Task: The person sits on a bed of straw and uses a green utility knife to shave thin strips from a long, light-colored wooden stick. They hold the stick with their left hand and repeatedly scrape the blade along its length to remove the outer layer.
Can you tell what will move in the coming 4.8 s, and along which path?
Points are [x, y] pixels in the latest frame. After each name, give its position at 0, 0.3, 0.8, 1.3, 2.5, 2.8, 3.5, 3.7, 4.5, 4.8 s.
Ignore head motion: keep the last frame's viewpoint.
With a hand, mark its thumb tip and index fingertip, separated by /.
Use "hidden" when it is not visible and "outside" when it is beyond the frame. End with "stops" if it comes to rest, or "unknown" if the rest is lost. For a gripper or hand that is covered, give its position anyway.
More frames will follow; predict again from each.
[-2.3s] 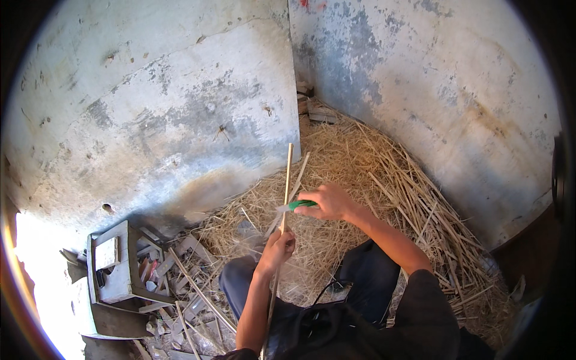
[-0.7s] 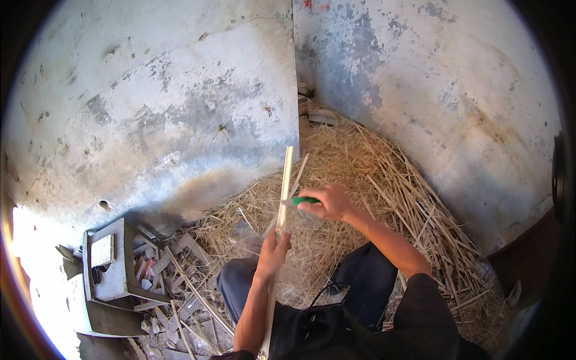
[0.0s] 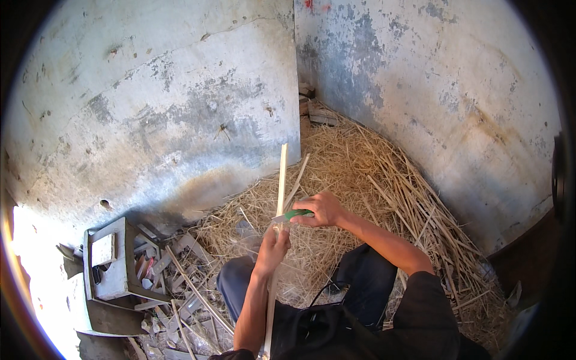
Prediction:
green utility knife: [293, 214] [296, 206] [324, 167] [325, 169] [315, 177] [363, 146] [306, 187] [302, 199] [305, 191] [308, 185]
long light-colored wooden stick: [279, 230] [279, 234] [287, 236] [288, 235] [294, 233] [284, 238] stops
left hand: [287, 230]/[290, 230] [287, 232]/[289, 238] [295, 238]/[293, 248] [297, 230]/[295, 236] [301, 229]/[300, 244] [291, 236]/[291, 249] [295, 231]/[295, 238] stops
right hand: [293, 222]/[296, 212] [295, 213]/[298, 203] [319, 172]/[324, 167] [321, 171]/[319, 177] [311, 183]/[315, 178] [353, 146]/[356, 146] [304, 194]/[309, 185] [301, 208]/[306, 197] [303, 200]/[312, 190] [306, 192]/[316, 184]

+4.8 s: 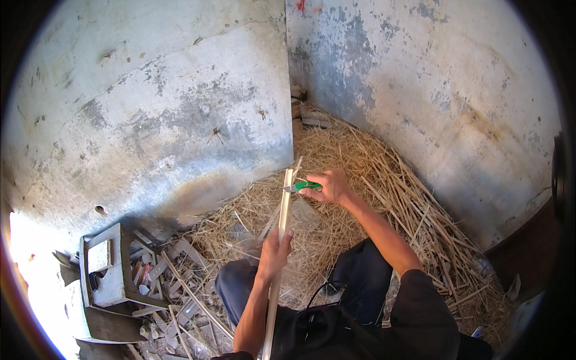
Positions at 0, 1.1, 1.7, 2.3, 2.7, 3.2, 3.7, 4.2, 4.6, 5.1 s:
green utility knife: [302, 186] [309, 175] [313, 175] [314, 176] [316, 170] [312, 176] [297, 195] [297, 206] stops
left hand: [291, 232]/[288, 241] [292, 228]/[287, 234] [289, 230]/[282, 234] [291, 235]/[286, 237] [283, 235]/[275, 232] [292, 236]/[289, 242] stops
right hand: [300, 194]/[310, 186] [306, 183]/[319, 178] [309, 183]/[322, 176] [311, 183]/[325, 179] [313, 177]/[326, 175] [308, 182]/[310, 182] [296, 203]/[302, 195] [296, 214]/[300, 205] [295, 212]/[305, 206] [295, 210]/[305, 203]

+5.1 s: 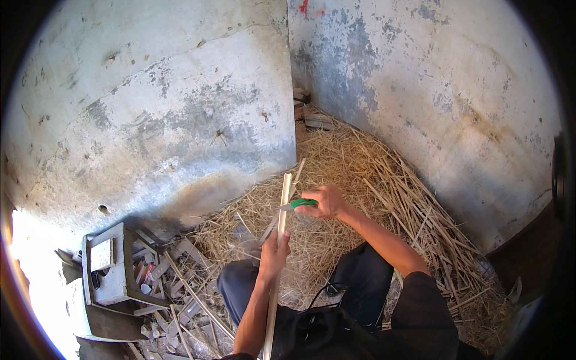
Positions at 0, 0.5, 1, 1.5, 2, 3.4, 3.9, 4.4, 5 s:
green utility knife: [299, 202] [300, 197] [314, 184] [295, 210] [302, 193] [304, 192] [328, 173] [298, 206] [299, 203]
right hand: [296, 212]/[307, 204] [298, 205]/[309, 198] [312, 191]/[314, 186] [294, 218]/[299, 209] [300, 200]/[307, 195] [299, 200]/[307, 193] [324, 176]/[327, 175] [294, 215]/[301, 208] [295, 212]/[304, 204]

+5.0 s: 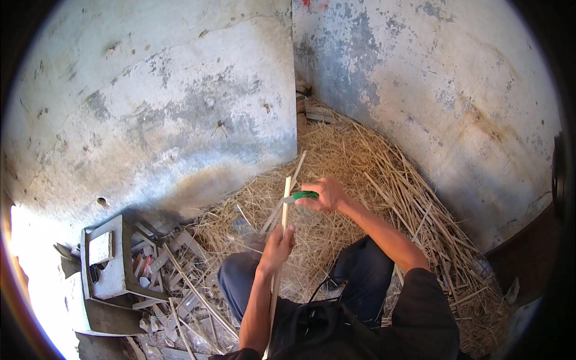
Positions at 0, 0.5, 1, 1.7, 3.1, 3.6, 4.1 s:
green utility knife: [301, 195] [345, 147] [298, 201] [295, 202] [296, 205] [302, 188] [323, 168]
left hand: [292, 227]/[291, 239] [296, 237]/[295, 250] [288, 226]/[291, 242] [286, 225]/[287, 239] [286, 227]/[285, 234] [285, 227]/[286, 238] [293, 232]/[293, 243]
right hand: [297, 204]/[306, 197] [338, 151]/[341, 154] [295, 208]/[300, 200] [291, 211]/[300, 203] [295, 213]/[299, 205] [299, 194]/[304, 185] [319, 173]/[323, 172]

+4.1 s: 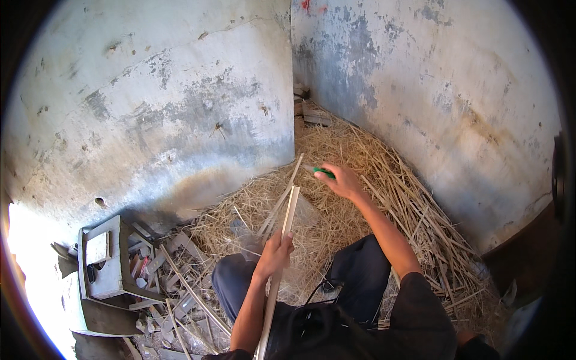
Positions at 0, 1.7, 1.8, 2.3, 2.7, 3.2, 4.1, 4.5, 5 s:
green utility knife: [320, 170] [293, 207] [295, 210] [294, 208] [299, 196] [305, 192] [297, 198] [300, 191] [298, 188]
long light-colored wooden stick: [284, 241] [276, 238] [276, 237] [276, 236] [276, 237] [278, 236] [278, 235] [276, 234] [273, 233]
left hand: [289, 234]/[289, 244] [277, 227]/[283, 238] [277, 227]/[283, 238] [277, 226]/[284, 238] [277, 226]/[283, 238] [279, 226]/[286, 238] [279, 225]/[285, 237] [278, 225]/[285, 236] [274, 225]/[281, 237]
right hand: [316, 175]/[320, 174] [291, 215]/[295, 209] [292, 218]/[298, 211] [292, 217]/[300, 209] [296, 201]/[303, 196] [301, 198]/[302, 195] [294, 206]/[302, 197] [295, 199]/[303, 191] [294, 196]/[301, 187]

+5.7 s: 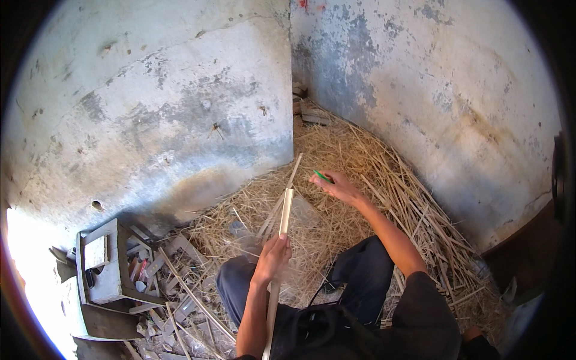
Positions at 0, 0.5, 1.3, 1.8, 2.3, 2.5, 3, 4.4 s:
green utility knife: [322, 176] [306, 184] [310, 182] [287, 219] [287, 217] [289, 211] [298, 187] [290, 211]
left hand: [283, 232]/[288, 246] [292, 236]/[293, 249] [298, 243]/[294, 251] [282, 234]/[282, 242] [281, 233]/[281, 238] [280, 233]/[279, 240] [286, 237]/[281, 243] [282, 234]/[284, 241]
right hand: [315, 178]/[312, 180] [298, 197]/[294, 198] [307, 186]/[304, 188] [288, 228]/[290, 218] [287, 225]/[290, 215] [288, 219]/[290, 209] [296, 193]/[299, 186] [289, 220]/[293, 212]

